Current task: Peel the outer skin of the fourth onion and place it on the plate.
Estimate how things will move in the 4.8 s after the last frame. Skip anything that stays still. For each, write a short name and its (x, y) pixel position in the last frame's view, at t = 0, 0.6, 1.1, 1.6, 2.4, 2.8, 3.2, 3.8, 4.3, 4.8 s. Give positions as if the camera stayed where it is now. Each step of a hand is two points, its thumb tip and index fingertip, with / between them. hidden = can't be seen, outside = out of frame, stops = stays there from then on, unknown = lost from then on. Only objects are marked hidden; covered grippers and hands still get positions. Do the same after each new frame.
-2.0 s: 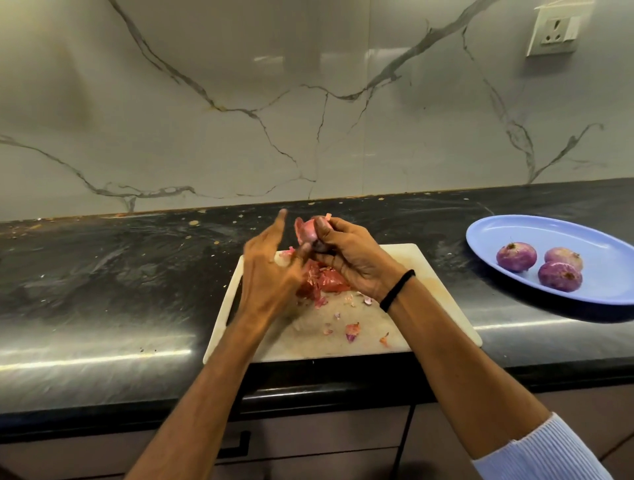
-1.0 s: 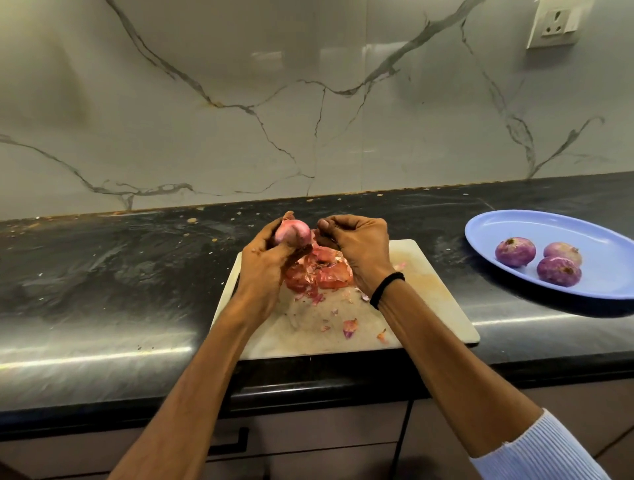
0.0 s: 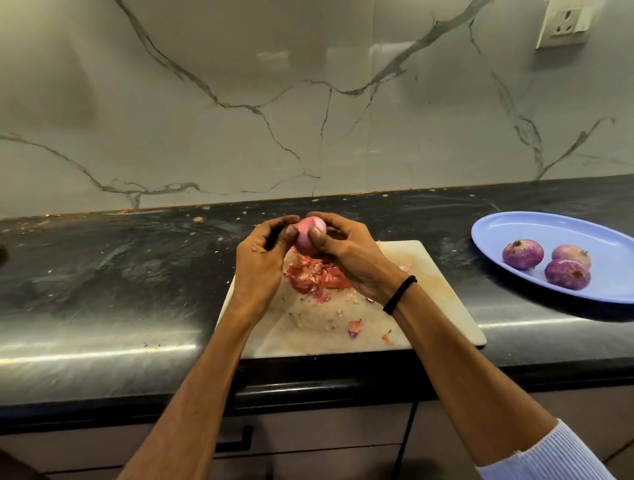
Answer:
small red onion: (310, 235) (300, 242) (310, 234) (306, 234) (300, 237) (319, 222) (310, 225) (306, 224) (295, 229) (299, 227)
left hand: (290, 229)/(294, 217) (268, 218)/(281, 230) (268, 225)/(278, 224) (289, 228)/(287, 222) (266, 239)/(282, 239) (273, 235)/(275, 213) (308, 232)/(296, 202) (303, 232)/(291, 204) (265, 213)/(302, 238) (294, 227)/(292, 211)
right hand: (308, 233)/(306, 220) (291, 246)/(286, 237) (304, 228)/(300, 220) (301, 238)/(301, 217) (296, 242)/(294, 217) (321, 222)/(318, 206) (318, 225)/(312, 208) (315, 227)/(311, 207) (313, 229)/(306, 206) (317, 226)/(312, 213)

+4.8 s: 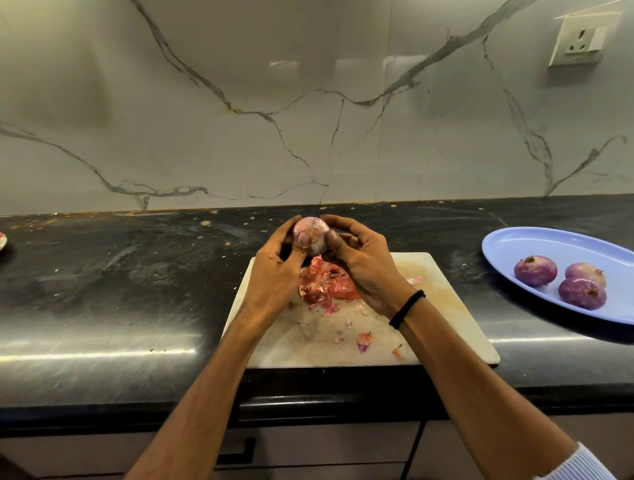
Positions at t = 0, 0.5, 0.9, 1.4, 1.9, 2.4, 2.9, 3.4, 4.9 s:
left hand: (306, 236)/(304, 220) (299, 234)/(298, 220) (299, 241)/(299, 226) (300, 232)/(314, 226) (296, 232)/(303, 219) (286, 225)/(313, 236) (294, 229)/(314, 240) (293, 228)/(311, 239) (281, 221)/(298, 233)
right hand: (329, 236)/(324, 222) (312, 259)/(319, 216) (312, 265)/(318, 223) (315, 247)/(325, 225) (330, 241)/(328, 227) (316, 246)/(320, 228) (323, 245)/(323, 236) (320, 245)/(323, 233) (339, 237)/(335, 232)

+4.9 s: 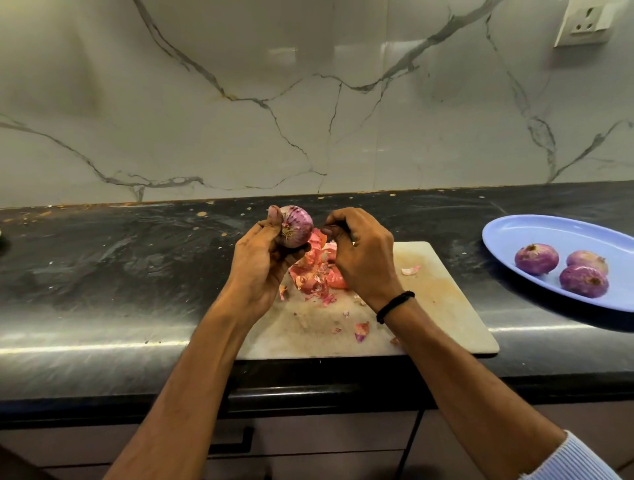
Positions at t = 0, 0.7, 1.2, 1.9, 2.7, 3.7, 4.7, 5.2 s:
left hand: (276, 210)/(294, 222) (287, 218)/(295, 224) (286, 217)/(290, 224) (281, 213)/(296, 224) (285, 217)/(307, 225) (282, 217)/(303, 227) (294, 227)/(304, 225) (280, 220)/(293, 219)
right hand: (336, 226)/(331, 221) (305, 243)/(316, 221) (314, 242)/(319, 237) (312, 240)/(321, 232) (326, 219)/(325, 214) (306, 244)/(315, 209) (315, 240)/(315, 228) (316, 229)/(320, 207)

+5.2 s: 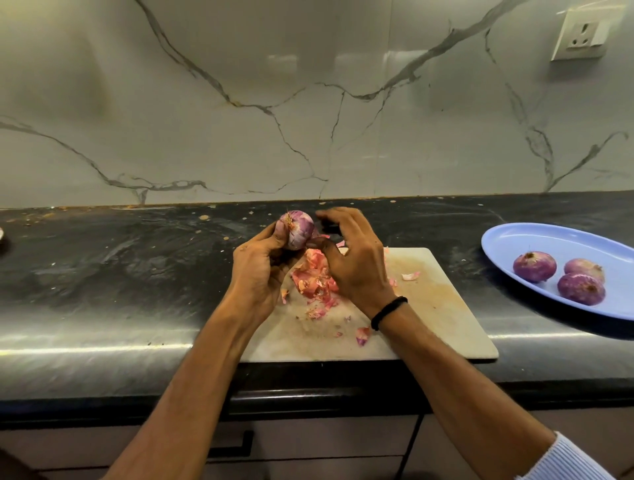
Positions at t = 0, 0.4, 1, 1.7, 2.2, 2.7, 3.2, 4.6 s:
small red onion: (296, 230) (304, 238) (304, 236) (316, 234) (307, 242) (299, 234) (316, 246) (310, 240)
left hand: (284, 225)/(296, 224) (287, 232)/(306, 233) (302, 236)/(302, 218) (306, 238)/(316, 222) (303, 228)/(311, 227) (291, 224)/(300, 220) (310, 232)/(321, 231) (295, 226)/(317, 235)
right hand: (319, 234)/(324, 212) (321, 241)/(324, 228) (316, 230)/(318, 219) (343, 216)/(334, 219) (321, 226)/(319, 224) (319, 223)/(317, 214) (332, 224)/(328, 227) (346, 220)/(343, 217)

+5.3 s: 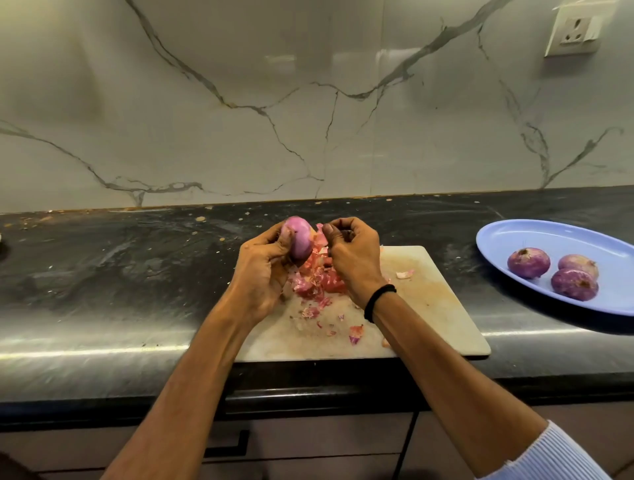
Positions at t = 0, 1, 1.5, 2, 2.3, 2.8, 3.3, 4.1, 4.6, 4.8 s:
small red onion: (297, 239) (283, 229) (289, 234) (296, 230) (302, 232) (320, 230) (298, 230) (310, 247) (309, 235) (302, 234)
left hand: (292, 232)/(304, 225) (280, 218)/(289, 228) (291, 228)/(282, 228) (295, 238)/(290, 222) (310, 240)/(309, 222) (325, 246)/(319, 221) (303, 241)/(288, 209) (313, 265)/(309, 220) (306, 244)/(302, 213) (293, 239)/(295, 216)
right hand: (324, 228)/(325, 227) (308, 235)/(306, 219) (312, 232)/(313, 227) (301, 228)/(302, 217) (312, 221)/(309, 212) (344, 216)/(330, 215) (307, 225)/(305, 215) (321, 232)/(316, 223) (338, 225)/(329, 221) (320, 220)/(313, 221)

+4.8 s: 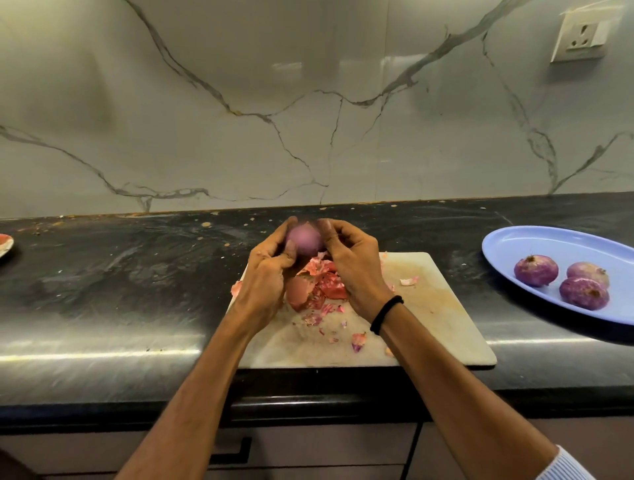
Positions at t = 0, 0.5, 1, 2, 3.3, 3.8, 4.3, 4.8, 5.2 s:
small red onion: (305, 240) (290, 233) (293, 243) (287, 246) (297, 248) (302, 251) (291, 244) (313, 242) (314, 250)
left hand: (296, 246)/(298, 223) (268, 223)/(294, 232) (276, 220)/(297, 237) (281, 223)/(275, 241) (287, 233)/(299, 229) (286, 233)/(305, 240) (265, 222)/(288, 237) (296, 243)/(292, 230) (302, 255)/(298, 238)
right hand: (324, 227)/(316, 227) (323, 246)/(322, 228) (295, 261)/(303, 224) (309, 245)/(308, 236) (314, 237)/(311, 231) (318, 246)/(312, 245) (309, 254)/(307, 215) (301, 267)/(314, 221) (305, 275)/(315, 230)

